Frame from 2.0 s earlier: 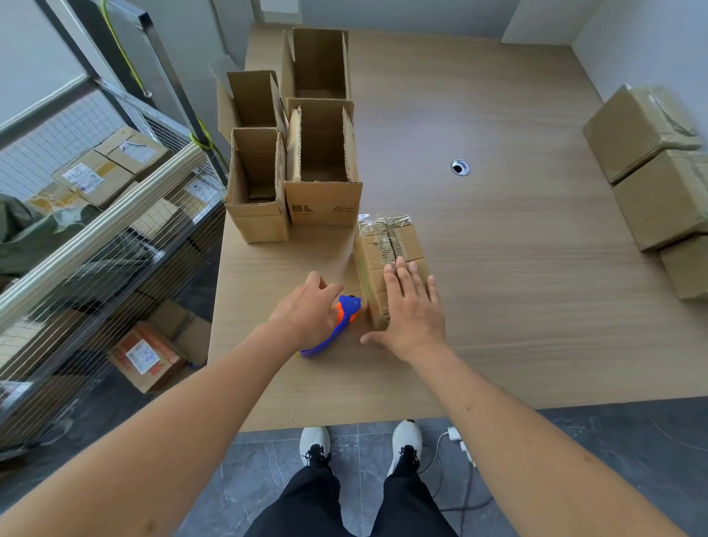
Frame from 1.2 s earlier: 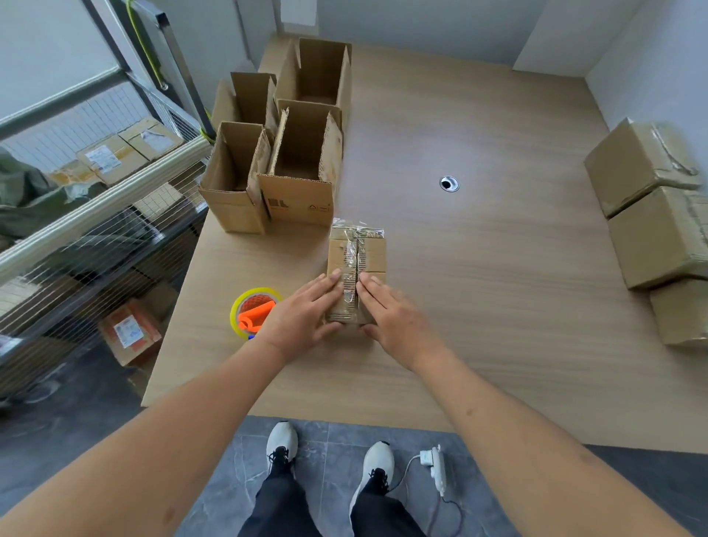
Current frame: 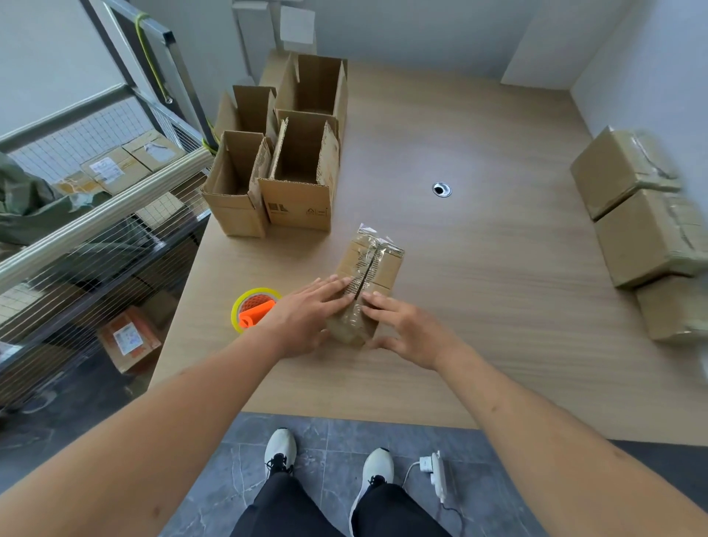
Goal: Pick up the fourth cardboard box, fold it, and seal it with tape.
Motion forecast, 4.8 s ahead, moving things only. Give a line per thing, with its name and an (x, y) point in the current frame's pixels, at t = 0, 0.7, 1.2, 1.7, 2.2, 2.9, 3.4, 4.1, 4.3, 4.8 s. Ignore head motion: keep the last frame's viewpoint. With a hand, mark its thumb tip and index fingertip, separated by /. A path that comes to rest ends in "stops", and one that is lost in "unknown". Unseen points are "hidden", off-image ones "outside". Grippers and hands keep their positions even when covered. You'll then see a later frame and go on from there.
small taped cardboard box: (365, 286) (367, 279) (368, 279) (379, 289) (368, 290) (374, 274) (374, 272) (372, 267) stops
left hand: (329, 331)/(350, 291) (354, 345)/(340, 307) (354, 344)/(343, 306) (349, 329)/(356, 297) (352, 321)/(367, 284) (391, 316)/(383, 267) (382, 308)/(384, 267) (374, 325)/(368, 267) (366, 325)/(366, 268) (379, 308)/(370, 260)
right hand: (373, 343)/(367, 305) (374, 336)/(362, 310) (371, 347)/(366, 314) (357, 346)/(365, 317) (407, 326)/(392, 286) (401, 324)/(400, 299) (401, 323)/(400, 301) (394, 317)/(381, 295) (387, 301)/(378, 296) (395, 304)/(386, 287)

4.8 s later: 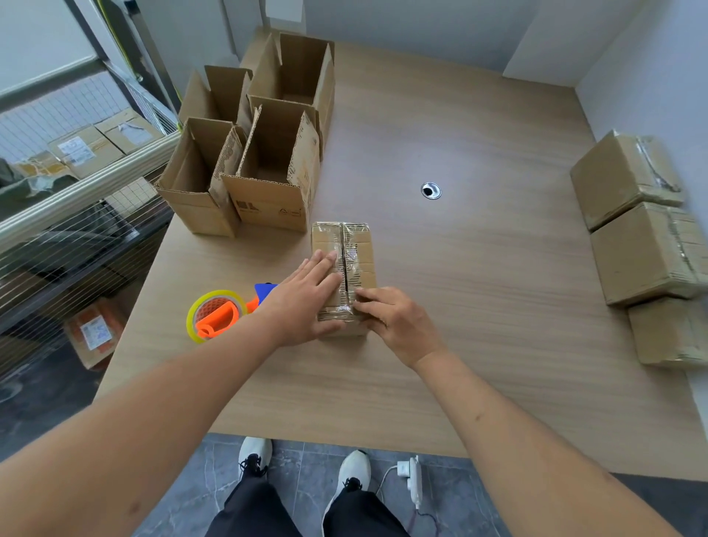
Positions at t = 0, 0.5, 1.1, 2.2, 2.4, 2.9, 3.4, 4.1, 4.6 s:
small taped cardboard box: (343, 277) (341, 276) (345, 274) (357, 273) (358, 273) (374, 270) (457, 272) (642, 316) (626, 259)
left hand: (347, 327)/(341, 272) (338, 322)/(341, 276) (338, 315)/(361, 288) (320, 292)/(342, 239) (298, 273)/(307, 228) (310, 246)/(320, 210) (415, 251)/(425, 213) outside (678, 224)/(665, 197)
right hand: (366, 321)/(357, 302) (370, 322)/(363, 297) (373, 320)/(371, 289) (348, 276)/(380, 243) (309, 286)/(362, 243) (316, 272)/(372, 234) (419, 294)/(500, 245) outside outside

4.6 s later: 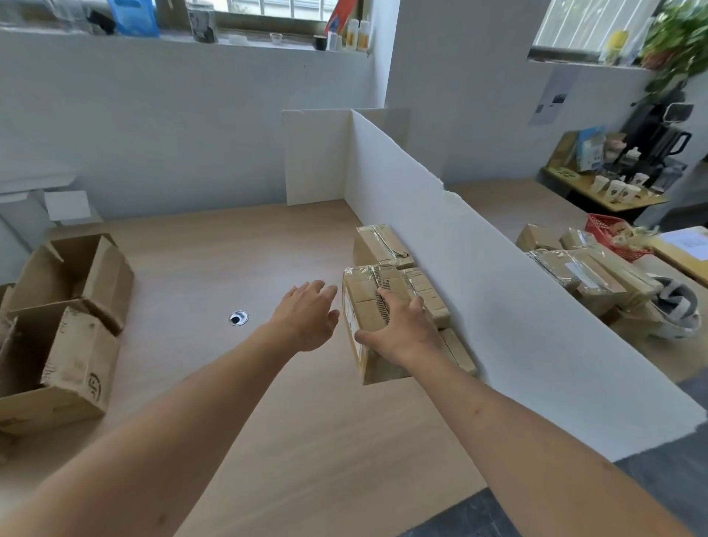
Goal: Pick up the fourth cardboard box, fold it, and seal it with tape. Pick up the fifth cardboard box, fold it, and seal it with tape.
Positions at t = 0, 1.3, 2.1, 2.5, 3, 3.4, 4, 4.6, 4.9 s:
small taped cardboard box: (379, 321) (347, 273) (351, 264) stops
cardboard box printed BL: (50, 365) (50, 365) (50, 365) (50, 365) (50, 365) (50, 365) (50, 365) (69, 364) (95, 379)
left hand: (335, 311)/(329, 292) (322, 259)/(315, 255) (313, 258)/(306, 252) (286, 266)/(278, 257) (193, 364)/(176, 346) outside outside outside outside/(10, 387)
right hand: (357, 334)/(382, 290) (336, 263)/(348, 242) (327, 250)/(330, 243) (296, 258)/(301, 248) (217, 340)/(219, 320) outside/(28, 421) outside (49, 408)/(41, 403) (78, 426)/(71, 417)

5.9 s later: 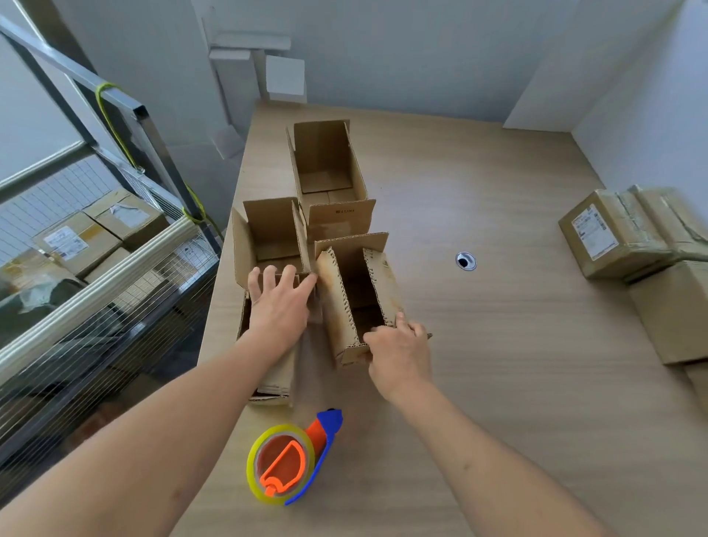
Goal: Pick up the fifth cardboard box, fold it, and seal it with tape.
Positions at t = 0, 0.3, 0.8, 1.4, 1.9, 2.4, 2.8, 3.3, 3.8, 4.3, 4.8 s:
blue and orange tape dispenser: (291, 458) (291, 458) (291, 458) (291, 458) (291, 458) (291, 458) (291, 458) (291, 458) (291, 458) (291, 459) (291, 441)
cardboard box printed BL: (360, 301) (363, 298) (406, 304) (402, 328) (433, 388) (454, 444) (437, 440) (445, 448) (437, 464) (425, 455) (402, 470)
narrow open cardboard box: (269, 338) (250, 330) (243, 329) (239, 334) stops
left hand: (301, 304)/(313, 274) (280, 304)/(299, 276) (297, 295)/(297, 273) (362, 320)/(375, 286) (398, 407)/(424, 362) (423, 501)/(424, 497) (414, 494)/(393, 453) (449, 535)/(452, 507) (424, 489)/(385, 451) (358, 471)/(340, 452) (312, 484)/(307, 424)
right hand: (379, 352)/(370, 350) (404, 347)/(391, 343) (409, 355)/(415, 352) (434, 386)/(408, 373) (480, 460)/(470, 439) (549, 496)/(508, 440) (531, 482)/(488, 412) (501, 460)/(476, 410) (476, 439)/(480, 426) (442, 469)/(443, 422) (418, 483)/(412, 440)

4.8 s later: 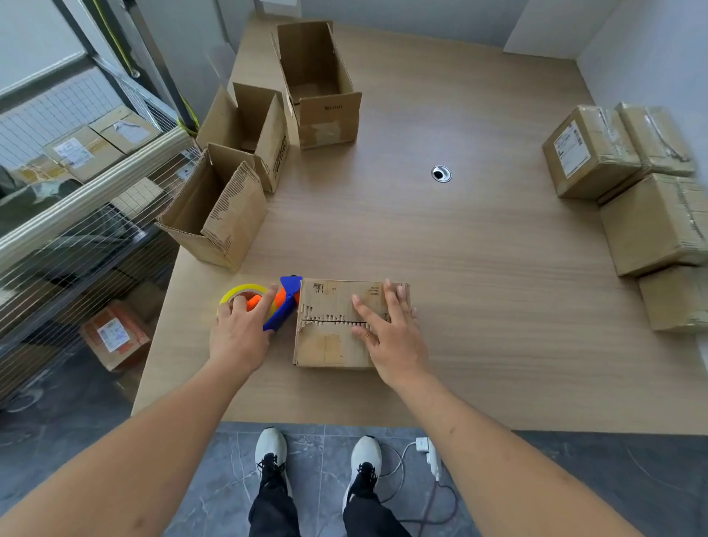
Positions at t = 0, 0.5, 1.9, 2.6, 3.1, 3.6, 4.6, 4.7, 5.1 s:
blue and orange tape dispenser: (261, 306) (269, 305) (281, 328) (281, 328) (282, 329) (277, 333) stops
cardboard box printed BL: (350, 324) (306, 342) (312, 345) (312, 345) (312, 345) (312, 345) (319, 344) (318, 344) (311, 348)
left hand: (272, 329)/(270, 280) (249, 341)/(277, 295) (248, 361)/(301, 336) (249, 359)/(303, 336) (289, 361)/(317, 326) (276, 358)/(302, 325) (287, 356)/(314, 325) (286, 357)/(313, 326) (291, 355)/(319, 324)
right hand: (357, 324)/(357, 294) (339, 344)/(329, 312) (332, 339)/(330, 334) (343, 328)/(327, 329) (331, 331)/(328, 330) (390, 339)/(390, 341) (369, 328)/(368, 340) (369, 331)/(389, 319) (350, 336)/(365, 305)

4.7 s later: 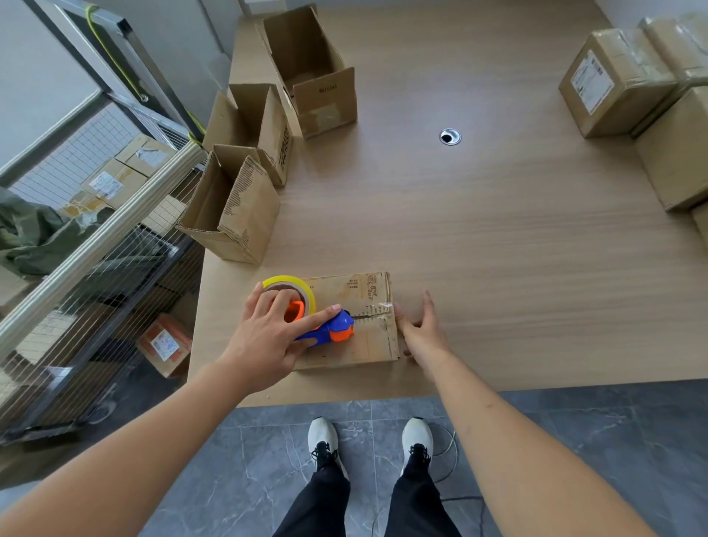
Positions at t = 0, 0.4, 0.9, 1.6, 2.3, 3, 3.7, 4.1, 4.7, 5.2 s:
blue and orange tape dispenser: (304, 314) (298, 314) (231, 334) (249, 350) (226, 368) (245, 341) (305, 370) (293, 383) (286, 358) (305, 355)
cardboard box printed BL: (343, 321) (334, 323) (326, 324) (346, 320) (346, 317) (349, 299) (359, 294) (359, 294) (359, 294) (368, 282)
left hand: (311, 334)/(333, 301) (315, 330)/(338, 297) (239, 320)/(263, 300) (253, 341)/(276, 322) (234, 348)/(249, 338) (242, 347)/(261, 306) (301, 375)/(325, 335) (289, 380)/(315, 345) (286, 347)/(311, 322) (305, 346)/(327, 318)
right hand: (392, 302)/(413, 289) (372, 307)/(384, 276) (368, 307)/(380, 274) (323, 307)/(333, 275) (313, 308)/(331, 272) (341, 353)/(308, 294) (344, 337)/(344, 341) (407, 334)/(406, 343) (418, 313)/(414, 312) (356, 326)/(359, 289)

